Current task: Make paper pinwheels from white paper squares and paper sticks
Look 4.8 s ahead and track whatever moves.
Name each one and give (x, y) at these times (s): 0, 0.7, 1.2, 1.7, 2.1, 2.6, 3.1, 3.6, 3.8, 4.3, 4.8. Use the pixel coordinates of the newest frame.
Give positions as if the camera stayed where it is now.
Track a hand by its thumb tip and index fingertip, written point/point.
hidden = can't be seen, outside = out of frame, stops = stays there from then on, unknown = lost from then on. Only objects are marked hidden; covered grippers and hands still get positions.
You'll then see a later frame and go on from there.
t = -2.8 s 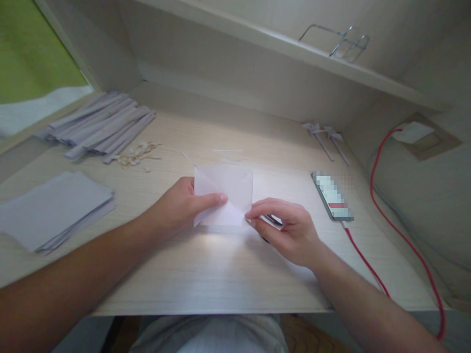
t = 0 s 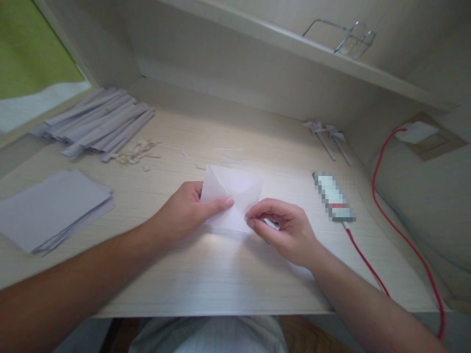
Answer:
white paper square with diagonal cuts: (232, 199) (232, 198) (239, 215) (235, 201) (228, 197) (232, 204) (230, 208) (232, 209) (231, 207) stops
left hand: (237, 204)/(233, 208) (238, 202)/(234, 207) (240, 220)/(237, 225) (240, 208)/(241, 205) (235, 200)/(232, 197) (234, 211)/(231, 208) (233, 223)/(229, 219) (229, 223)/(229, 222) (234, 212)/(229, 215) (236, 206)/(230, 211) (237, 207)/(231, 211)
right hand: (252, 222)/(247, 220) (253, 220)/(249, 217) (258, 212)/(265, 189) (257, 209)/(262, 206) (263, 219)/(253, 212) (258, 221)/(253, 219) (257, 226)/(251, 226) (254, 225)/(249, 227) (253, 225)/(249, 226) (254, 221)/(253, 219) (254, 221)/(254, 220)

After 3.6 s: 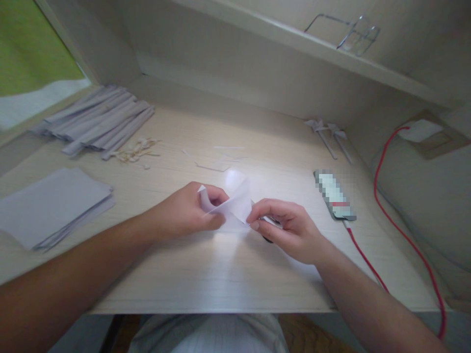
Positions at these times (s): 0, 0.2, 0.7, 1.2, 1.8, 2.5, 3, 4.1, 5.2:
white paper square with diagonal cuts: (231, 207) (230, 205) (229, 201) (229, 202) (230, 203) (231, 203) (231, 198) stops
left hand: (229, 222)/(229, 220) (233, 210)/(228, 213) (236, 204)/(229, 209) (236, 205)/(230, 210) (237, 206)/(231, 210) (237, 205)/(231, 209) (237, 205)/(234, 202) (240, 208)/(241, 202) (237, 202)/(236, 201)
right hand: (254, 224)/(248, 226) (252, 224)/(249, 224) (254, 220)/(253, 217) (253, 220)/(254, 218) (253, 222)/(252, 219) (253, 220)/(256, 216) (257, 213)/(257, 212) (257, 208)/(259, 206) (255, 219)/(252, 217)

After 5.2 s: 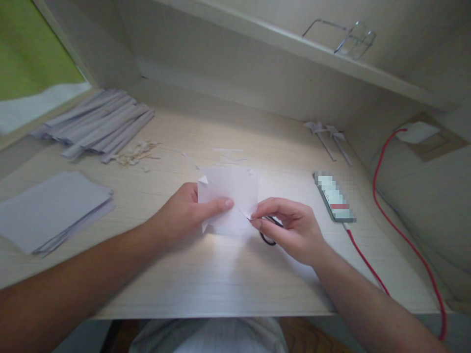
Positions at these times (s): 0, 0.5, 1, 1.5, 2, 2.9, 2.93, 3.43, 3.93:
white paper square with diagonal cuts: (230, 200) (231, 200) (231, 201) (231, 201) (233, 203) (231, 201) (232, 200) (233, 199) (221, 188)
left hand: (237, 205)/(237, 203) (239, 205)/(239, 201) (238, 207)/(238, 203) (241, 205)/(238, 203) (238, 206)/(237, 207) (239, 202)/(231, 204) (239, 201)/(232, 203) (240, 202)/(227, 205) (233, 191)/(222, 197)
right hand: (255, 222)/(252, 220) (255, 220)/(252, 216) (255, 219)/(251, 216) (255, 219)/(253, 212) (261, 211)/(258, 211) (260, 215)/(253, 209) (260, 214)/(254, 209) (258, 209)/(259, 206) (265, 203)/(264, 206)

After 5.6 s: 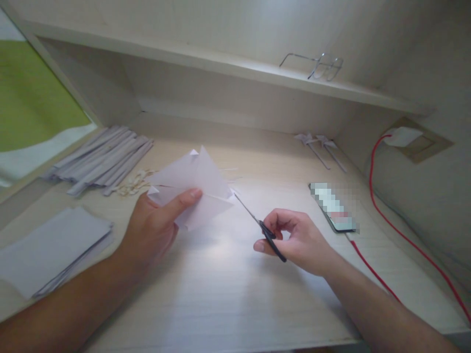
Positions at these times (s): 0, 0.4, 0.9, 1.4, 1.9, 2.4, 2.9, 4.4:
white paper square with diagonal cuts: (196, 190) (197, 192) (198, 193) (195, 190) (236, 249) (235, 251) (231, 224) (192, 189)
black-handled scissors: (261, 225) (260, 229) (259, 229) (259, 229) (274, 216) (275, 214) (268, 218) (257, 235)
left hand: (203, 189)/(203, 185) (204, 192)/(203, 191) (205, 191)/(204, 192) (201, 189)/(201, 187) (232, 255)/(238, 258) (228, 257)/(229, 259) (229, 222)/(224, 195) (199, 188)/(200, 180)
right hand: (252, 247)/(268, 240) (250, 249)/(268, 243) (250, 249)/(268, 244) (251, 247)/(271, 244) (258, 237)/(266, 223) (256, 236)/(268, 222) (251, 239)/(267, 224) (249, 256)/(266, 249)

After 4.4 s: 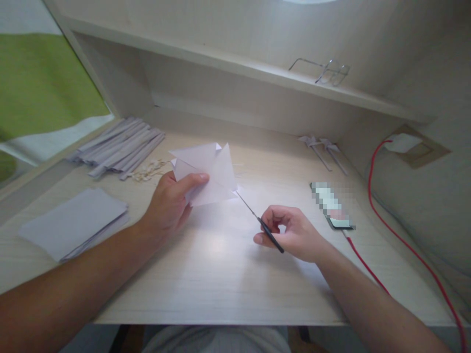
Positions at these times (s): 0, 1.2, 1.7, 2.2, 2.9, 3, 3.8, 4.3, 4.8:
white paper square with diagonal cuts: (205, 176) (205, 175) (224, 202) (233, 240) (238, 213) (238, 213) (209, 181) stops
black-handled scissors: (261, 222) (259, 221) (285, 195) (264, 217) (274, 204) (275, 204) (259, 222) stops
left hand: (212, 174)/(213, 168) (212, 175)/(213, 170) (228, 200)/(223, 203) (229, 239)/(229, 244) (242, 217)/(241, 220) (241, 217)/(240, 220) (215, 180)/(215, 176) stops
right hand: (253, 240)/(268, 236) (251, 238)/(271, 237) (264, 206)/(276, 207) (251, 236)/(257, 233) (256, 219)/(264, 220) (256, 220)/(264, 220) (251, 243)/(258, 243) (251, 242)/(261, 244) (251, 241)/(264, 244)

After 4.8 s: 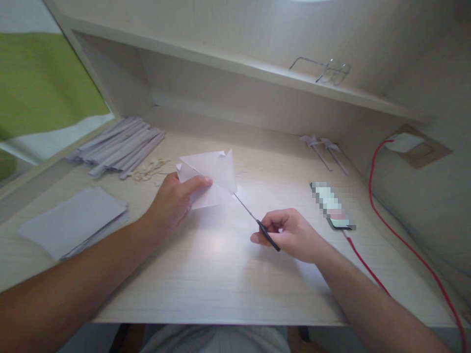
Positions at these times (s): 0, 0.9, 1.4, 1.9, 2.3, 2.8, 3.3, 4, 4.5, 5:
white paper square with diagonal cuts: (210, 180) (219, 190) (237, 223) (236, 209) (225, 195) (208, 178) (208, 178) (208, 177) (210, 179) (214, 192)
black-handled scissors: (258, 223) (277, 198) (269, 209) (273, 205) (264, 211) (257, 223) (258, 223) (258, 223) (267, 212) (270, 206)
left hand: (215, 179)/(214, 175) (223, 194)/(220, 194) (235, 225)/(232, 225) (240, 212)/(239, 214) (230, 198)/(229, 196) (214, 178)/(215, 173) (214, 179)/(214, 173) (216, 179)/(215, 174) (215, 179)/(212, 176) (218, 194)/(214, 195)
right hand: (250, 240)/(263, 243) (259, 213)/(266, 213) (256, 230)/(263, 230) (256, 223)/(262, 225) (251, 227)/(256, 230) (247, 242)/(257, 246) (247, 240)/(259, 245) (249, 242)/(267, 245) (263, 229)/(279, 231) (277, 214)/(278, 222)

